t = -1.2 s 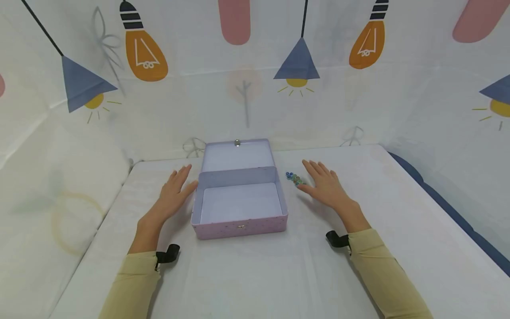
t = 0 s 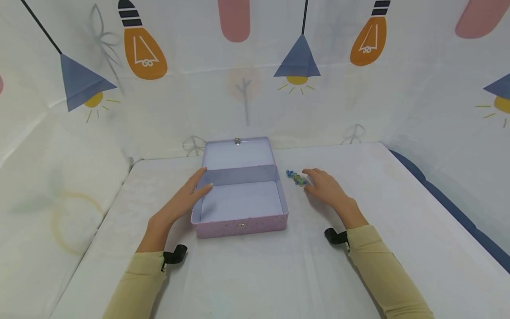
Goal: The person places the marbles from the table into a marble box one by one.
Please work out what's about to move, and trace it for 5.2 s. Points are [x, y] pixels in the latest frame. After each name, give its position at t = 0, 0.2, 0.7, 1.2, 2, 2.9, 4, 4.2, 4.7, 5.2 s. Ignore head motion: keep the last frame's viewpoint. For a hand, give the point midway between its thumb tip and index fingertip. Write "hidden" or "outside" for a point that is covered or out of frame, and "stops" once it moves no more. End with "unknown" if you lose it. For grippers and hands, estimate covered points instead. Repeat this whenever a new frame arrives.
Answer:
blue glass marble: hidden hidden [300, 181] [300, 180] [300, 180] [292, 177] [264, 163] [258, 165] [247, 181] [237, 191]
right hand: [306, 180] [307, 182] [307, 184] [308, 183] [305, 185] [303, 177] [279, 164] [275, 166] [264, 179] [253, 191]

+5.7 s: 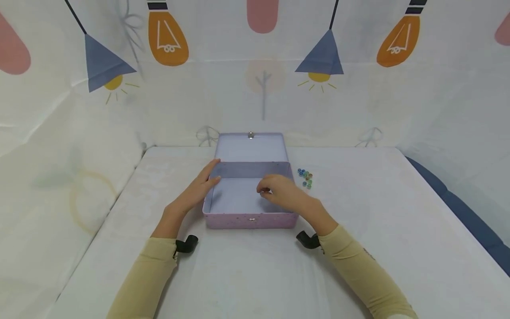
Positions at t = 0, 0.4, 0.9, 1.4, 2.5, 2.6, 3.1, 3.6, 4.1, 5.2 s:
blue glass marble: [262, 192] [262, 197] [265, 201] [267, 202] [216, 191] stops
right hand: [260, 197] [262, 202] [267, 206] [267, 206] [293, 168] [298, 166] [310, 169] [311, 182] stops

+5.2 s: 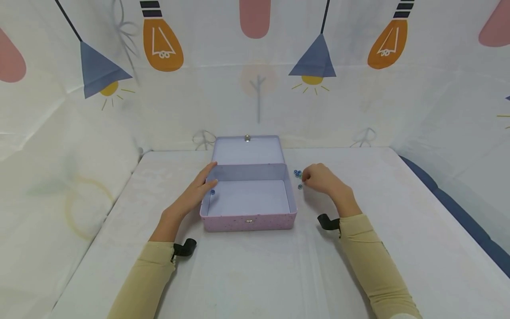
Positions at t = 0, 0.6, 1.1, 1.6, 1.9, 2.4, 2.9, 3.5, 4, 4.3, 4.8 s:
green glass marble: [304, 182] [305, 170] [296, 166] [285, 172] [275, 179] [266, 188] [259, 194] [262, 199] [264, 201] [250, 199] [220, 197]
right hand: [307, 183] [306, 171] [296, 168] [284, 176] [275, 183] [266, 193] [260, 200] [264, 204] [265, 205] [263, 204] [263, 197]

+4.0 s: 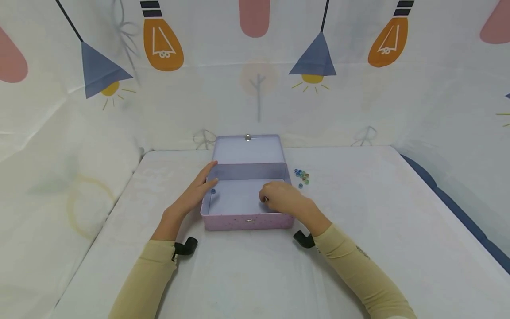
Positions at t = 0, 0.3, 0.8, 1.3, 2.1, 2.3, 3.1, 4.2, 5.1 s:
green glass marble: [264, 199] [247, 198] [216, 196] stops
blue-green glass marble: [300, 185] [300, 185] [300, 185] [300, 185] [300, 185] [300, 185] [300, 185] [298, 183] [291, 170]
right hand: [265, 204] [264, 203] [264, 196] [273, 183] [290, 170] [295, 168] [304, 181] [301, 185] [291, 171]

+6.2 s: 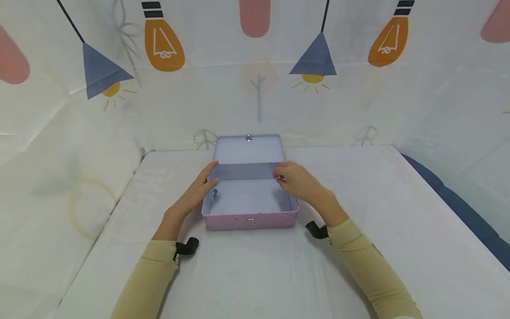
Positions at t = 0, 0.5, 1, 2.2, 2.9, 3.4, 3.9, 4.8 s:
blue-green glass marble: [278, 178] [270, 189] [266, 193] [267, 197] [215, 198] stops
right hand: [277, 181] [270, 193] [268, 198] [270, 202] [268, 202] [267, 199] [271, 188] [292, 169]

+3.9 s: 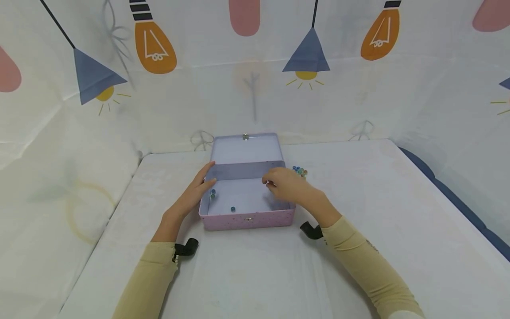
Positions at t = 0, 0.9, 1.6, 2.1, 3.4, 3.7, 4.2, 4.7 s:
right hand: [267, 186] [287, 167] [303, 172] [302, 177] [307, 178] [306, 177] [304, 174] [296, 173]

